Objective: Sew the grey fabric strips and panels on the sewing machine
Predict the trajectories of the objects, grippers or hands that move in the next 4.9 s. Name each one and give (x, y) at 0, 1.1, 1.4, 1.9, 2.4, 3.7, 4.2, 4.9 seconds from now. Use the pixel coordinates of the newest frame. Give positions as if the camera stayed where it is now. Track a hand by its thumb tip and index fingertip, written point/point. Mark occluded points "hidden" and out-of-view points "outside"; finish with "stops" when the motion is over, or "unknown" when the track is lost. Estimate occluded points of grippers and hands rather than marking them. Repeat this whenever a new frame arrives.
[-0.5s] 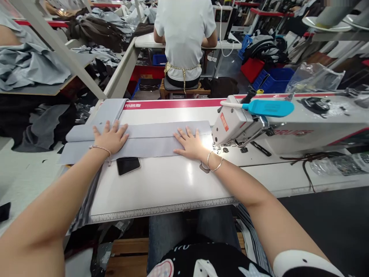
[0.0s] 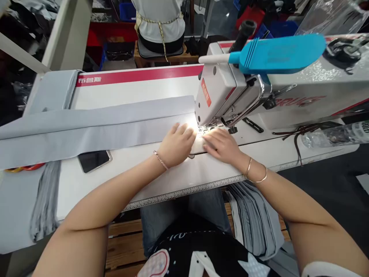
long grey seamed fabric panel: (101, 129) (130, 125) (132, 125) stops
left hand: (189, 142)/(194, 134) (197, 146)/(198, 135) stops
right hand: (204, 146)/(201, 139) (203, 142)/(201, 134) (203, 142)/(201, 135) (203, 142)/(202, 136) (207, 139)/(203, 134) stops

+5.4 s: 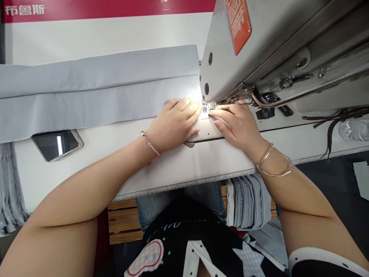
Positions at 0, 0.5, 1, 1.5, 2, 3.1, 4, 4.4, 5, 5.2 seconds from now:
long grey seamed fabric panel: (98, 90) (64, 93) (59, 94) (53, 96) (111, 137) (186, 202) (180, 179) (179, 174) (180, 167) (180, 162)
left hand: (199, 128)/(205, 110) (197, 129)/(200, 111) (114, 88)/(107, 62) (98, 78)/(88, 57) (88, 134)/(63, 135) (167, 239)/(173, 234) (167, 220)/(169, 213) (166, 217)/(169, 212) (182, 221)/(183, 205) (204, 204)/(207, 190)
right hand: (216, 121)/(210, 114) (212, 126)/(210, 116) (144, 132)/(138, 118) (140, 121)/(139, 122) (157, 146)/(158, 146) (216, 205)/(216, 194) (210, 207)/(213, 207) (208, 202)/(209, 205) (225, 194)/(220, 185) (211, 190)/(209, 181)

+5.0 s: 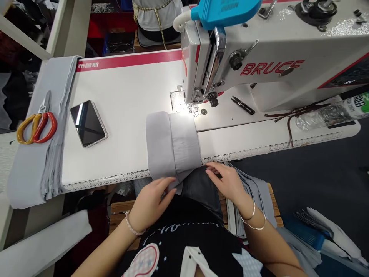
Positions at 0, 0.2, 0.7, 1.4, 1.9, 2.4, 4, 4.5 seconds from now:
long grey seamed fabric panel: (174, 150) (173, 145) (181, 154) (180, 146) (175, 147) (177, 147) (175, 145) (175, 145)
left hand: (174, 189)/(176, 180) (188, 168)/(191, 161) (198, 141)/(187, 145) (197, 140)/(181, 138) (169, 129)/(159, 128) (166, 130)/(160, 123) (180, 130)/(187, 117) (182, 130)/(187, 118)
right hand: (208, 170)/(206, 167) (199, 171)/(198, 167) (194, 175)/(198, 183) (179, 168)/(181, 168) (192, 123)/(190, 125) (188, 121)/(190, 119) (188, 117)/(190, 116) (188, 117)/(190, 119)

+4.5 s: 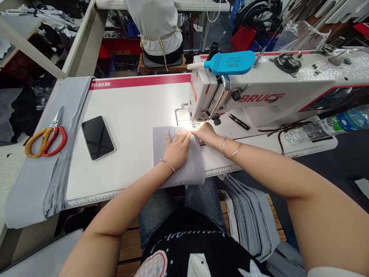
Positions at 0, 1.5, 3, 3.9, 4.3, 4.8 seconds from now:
left hand: (188, 144)/(191, 133) (193, 152)/(194, 140) (191, 145)/(192, 134) (188, 142)/(191, 133) (190, 141)/(194, 135) (191, 141)/(194, 131)
right hand: (192, 132)/(194, 134) (194, 149)/(195, 140) (192, 145)/(193, 136) (192, 133)/(196, 134) stops

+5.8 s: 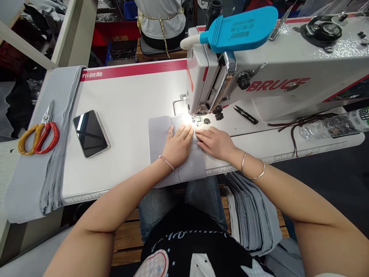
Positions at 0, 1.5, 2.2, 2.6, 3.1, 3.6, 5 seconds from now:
left hand: (191, 140)/(194, 130) (189, 137)/(193, 129) (182, 142)/(190, 132) (184, 140)/(191, 132) (187, 140)/(192, 133) (188, 142)/(192, 135) (190, 143)/(192, 133)
right hand: (197, 142)/(196, 135) (193, 140)/(193, 129) (200, 131)/(199, 134) (191, 133)/(197, 134) (191, 136)/(201, 138) (194, 138)/(198, 138) (193, 145)/(194, 136)

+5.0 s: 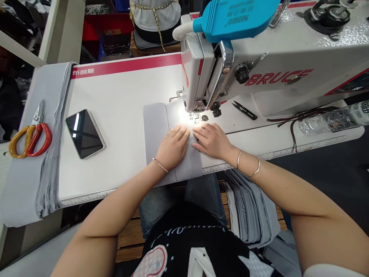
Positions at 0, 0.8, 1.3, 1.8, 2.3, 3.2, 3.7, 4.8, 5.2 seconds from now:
long grey seamed fabric panel: (172, 146) (172, 144) (172, 143) (172, 143) (172, 141) (173, 140) (172, 148) (176, 154) (175, 152)
left hand: (187, 141)/(190, 131) (187, 138)/(190, 128) (185, 145)/(191, 136) (185, 143)/(190, 134) (184, 139)/(189, 130) (184, 151)/(190, 149) (198, 147)/(187, 145) (194, 137)/(185, 146) (182, 133)/(185, 131)
right hand: (191, 144)/(192, 134) (191, 145)/(191, 131) (194, 149)/(193, 137) (193, 148)/(194, 136) (192, 146)/(193, 132) (199, 182)/(198, 178) (184, 182)/(185, 182) (194, 124)/(193, 131) (185, 128)/(189, 126)

